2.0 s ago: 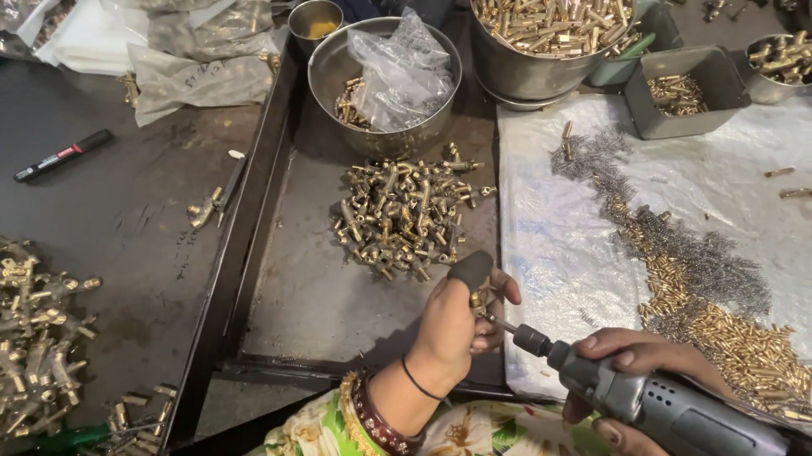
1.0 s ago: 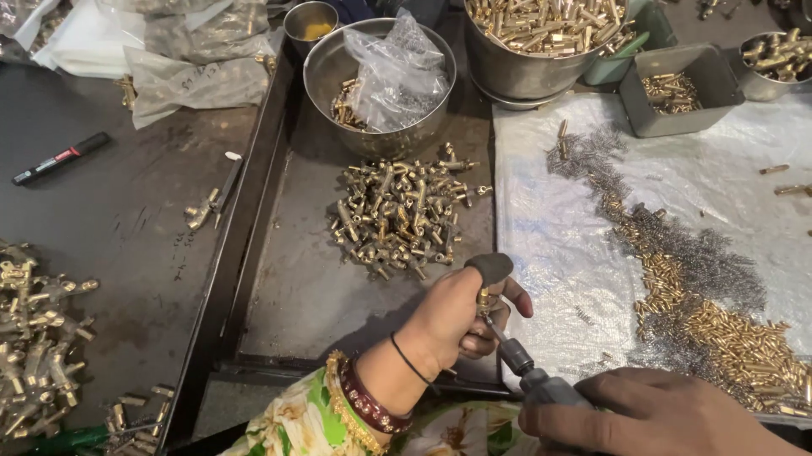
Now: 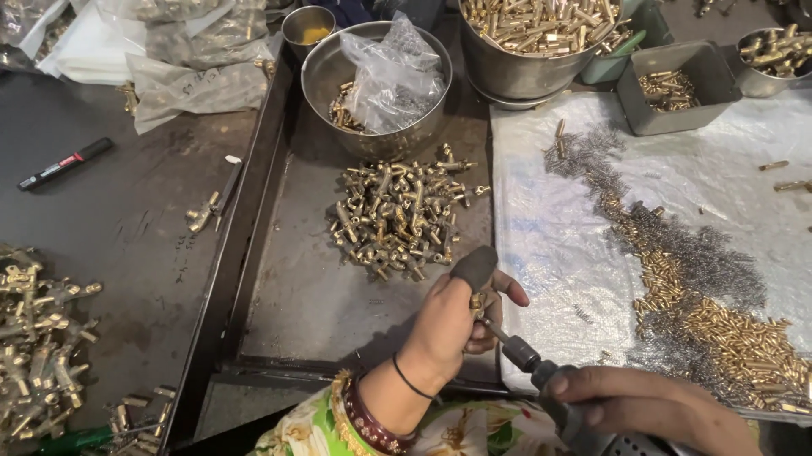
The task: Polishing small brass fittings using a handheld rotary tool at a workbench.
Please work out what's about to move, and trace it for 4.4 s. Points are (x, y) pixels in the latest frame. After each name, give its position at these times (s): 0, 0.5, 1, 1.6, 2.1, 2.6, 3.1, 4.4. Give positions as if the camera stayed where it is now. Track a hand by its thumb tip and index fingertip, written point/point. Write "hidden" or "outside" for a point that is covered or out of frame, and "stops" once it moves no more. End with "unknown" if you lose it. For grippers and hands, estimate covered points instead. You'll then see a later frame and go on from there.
grey handheld rotary tool: (577, 408) (579, 408) (558, 397) (543, 403) (590, 396) (559, 407) (612, 397) (616, 381)
small brass valve fitting: (480, 301) (485, 317) (489, 324) (488, 333) (310, 301) (145, 271) stops
left hand: (486, 255)/(519, 303) (489, 271)/(516, 293) (502, 277)/(522, 303) (502, 295)/(521, 317) (258, 224)/(266, 208) (332, 235)/(314, 223) (310, 266)/(335, 238) (459, 262)/(494, 299)
right hand: (628, 427)/(607, 412) (623, 434)/(597, 417) outside/(565, 433) outside/(533, 422) (597, 430)/(582, 403) (571, 427)/(552, 404) (593, 407)/(590, 370) (573, 399)/(589, 347)

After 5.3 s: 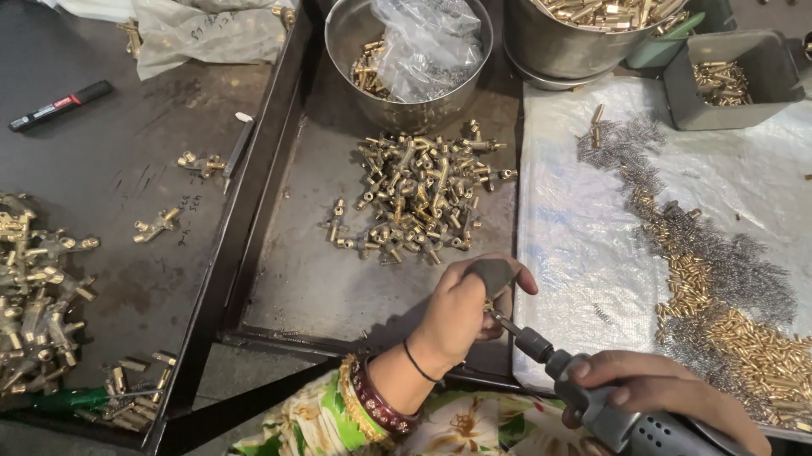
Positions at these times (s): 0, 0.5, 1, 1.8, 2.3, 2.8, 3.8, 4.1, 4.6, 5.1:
grey handheld rotary tool: (618, 415) (607, 420) (625, 406) (596, 396) (597, 392) (602, 401) (635, 396) (609, 416) (603, 425) (604, 409)
small brass valve fitting: (490, 308) (489, 313) (402, 231) (309, 145) (215, 96) (164, 141) stops
small brass valve fitting: (336, 220) (336, 220) (336, 220) (336, 220) (336, 220) (331, 220) (483, 300) (493, 305) (484, 315) (179, 156)
small brass valve fitting: (359, 246) (359, 246) (359, 246) (359, 246) (359, 246) (359, 246) (359, 246) (359, 246) (359, 246) (401, 268)
left hand: (501, 263)/(527, 289) (509, 270)/(532, 298) (355, 224)/(364, 214) (305, 179)/(301, 136) (227, 136)/(214, 92) (320, 241)/(326, 209) (479, 248)/(507, 296) (493, 258)/(515, 295) (476, 273)/(498, 291) (338, 260)/(348, 222)
right hand: (650, 415)/(618, 393) (641, 424)/(616, 407) (631, 413)/(616, 378) (602, 402)/(582, 373) (602, 394)/(584, 363) (587, 408)/(582, 373) (594, 413)/(619, 359) (621, 418)/(611, 393) (623, 432)/(596, 414) (620, 412)/(596, 384)

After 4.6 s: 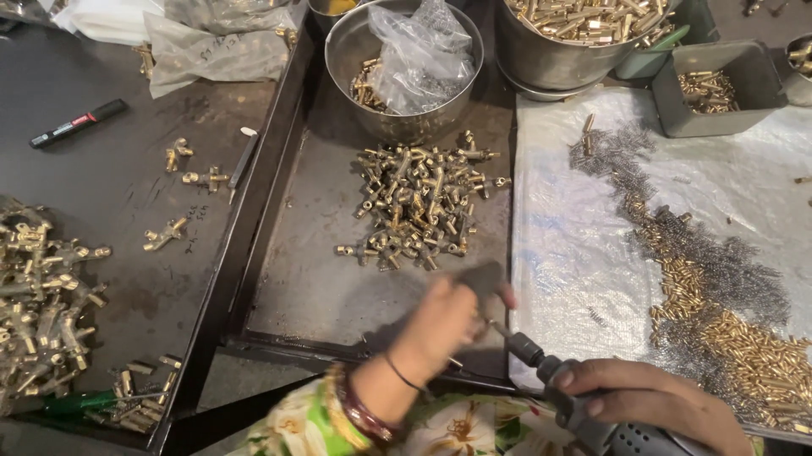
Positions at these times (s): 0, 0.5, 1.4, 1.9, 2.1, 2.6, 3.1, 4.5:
grey handheld rotary tool: (599, 424) (602, 410) (631, 400) (635, 403) (636, 403) (638, 392) (628, 386) (638, 393)
small brass valve fitting: (481, 317) (190, 167) stops
small brass valve fitting: (358, 251) (396, 271) (475, 312) (482, 319) (479, 323) (210, 191) stops
small brass valve fitting: hidden hidden hidden hidden hidden hidden (367, 213) (481, 314)
left hand: (474, 278)/(496, 295) (341, 267)/(350, 230) (484, 276)/(499, 308) (491, 283)/(510, 309) (489, 285)/(510, 310) (318, 210)/(316, 178) (361, 232)/(355, 204) (483, 275)/(506, 308)
right hand: (618, 431)/(592, 413) (617, 413)/(593, 385) (589, 412)/(610, 363) (592, 412)/(614, 366) (591, 415)/(608, 369) (616, 410)/(632, 353) (595, 407)/(608, 354) (596, 414)/(621, 358)

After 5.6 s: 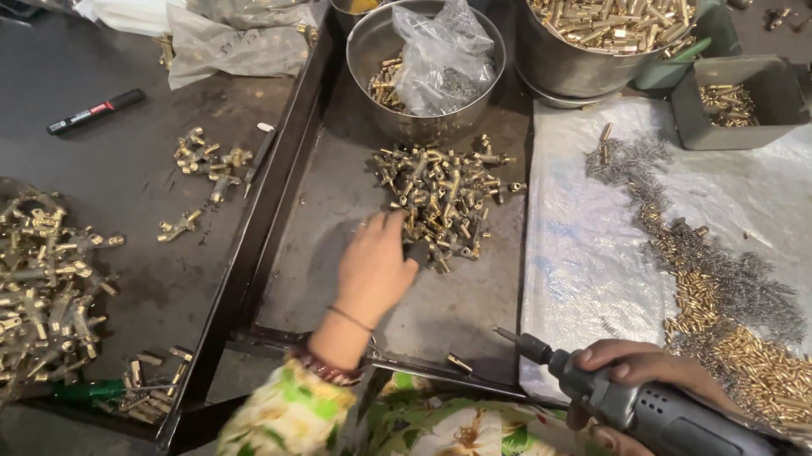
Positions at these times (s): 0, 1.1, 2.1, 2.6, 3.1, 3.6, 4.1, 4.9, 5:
grey handheld rotary tool: (632, 405) (644, 402) (655, 399) (645, 405) (664, 404) (658, 417) (628, 433) (639, 437) (638, 434)
left hand: (401, 255)/(396, 211) (510, 276)/(519, 302) (495, 267)/(522, 293) (491, 278)/(520, 287) (484, 257)/(526, 291) (498, 267)/(533, 293) (505, 279)/(534, 298) (503, 277)/(534, 302) (504, 272)/(538, 302)
right hand: (595, 417)/(616, 367) (594, 408)/(616, 363) (606, 417)/(635, 361) (598, 417)/(625, 365) (619, 423)/(651, 366) (612, 429)/(645, 374) (655, 428)/(627, 406) (673, 443)/(642, 418) (672, 438)/(638, 412)

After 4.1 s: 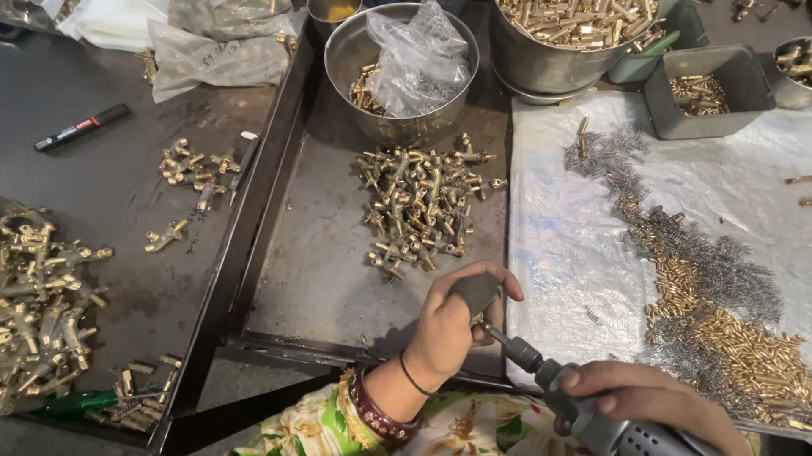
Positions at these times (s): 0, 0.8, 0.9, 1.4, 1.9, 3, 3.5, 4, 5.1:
grey handheld rotary tool: (606, 426) (618, 429) (617, 426) (613, 428) (597, 433) (599, 412) (596, 410) (600, 402) (619, 400)
small brass valve fitting: (480, 318) (477, 316) (478, 315) (480, 322) (481, 331) (198, 132) stops
small brass valve fitting: (386, 263) (386, 263) (386, 263) (386, 263) (386, 263) (401, 293) (395, 272) (391, 257) (480, 310)
left hand: (483, 279)/(513, 296) (482, 277)/(514, 301) (482, 272)/(517, 300) (487, 282)/(518, 300) (478, 291)/(508, 301) (377, 302)/(392, 268) (405, 332)/(416, 280) (392, 256)/(396, 228) (484, 272)/(503, 310)
right hand: (632, 419)/(605, 399) (650, 432)/(621, 410) (649, 428)/(617, 404) (650, 431)/(610, 405) (622, 436)/(593, 419) (607, 418)/(591, 380) (602, 417)/(582, 383) (574, 412)/(582, 369) (578, 415)/(599, 364)

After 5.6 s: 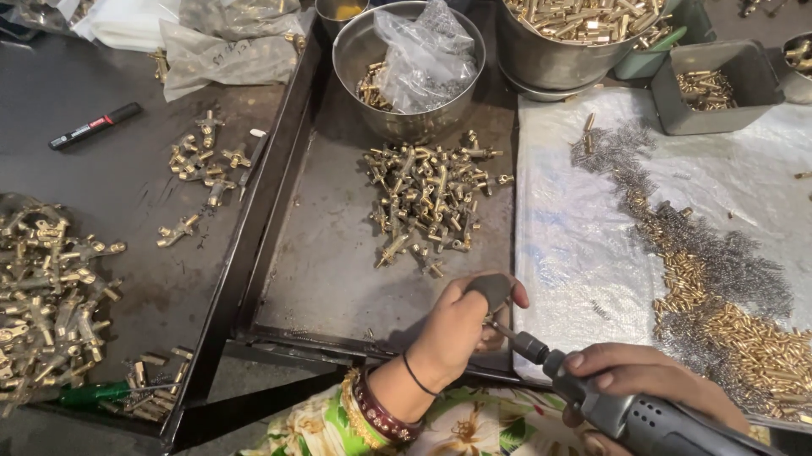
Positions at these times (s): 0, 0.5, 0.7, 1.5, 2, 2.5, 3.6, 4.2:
grey handheld rotary tool: (619, 413) (639, 396) (622, 398) (625, 396) (627, 400) (636, 406) (654, 402) (649, 403)
small brass valve fitting: (490, 318) (396, 192) (357, 139) stops
small brass valve fitting: (393, 250) (393, 250) (393, 250) (469, 311) (485, 313) (480, 304) (479, 314) (477, 318)
left hand: (496, 285)/(517, 303) (330, 216)/(323, 187) (385, 277)/(375, 261) (475, 269)/(483, 277) (494, 277)/(504, 309) (482, 267)/(502, 298) (482, 274)/(506, 302) (480, 274)/(509, 305)
right hand: (584, 412)/(599, 380) (603, 408)/(618, 356) (587, 411)/(598, 361) (584, 412)/(604, 357) (582, 408)/(604, 364) (589, 414)/(615, 366) (610, 416)/(634, 364) (606, 416)/(628, 365)

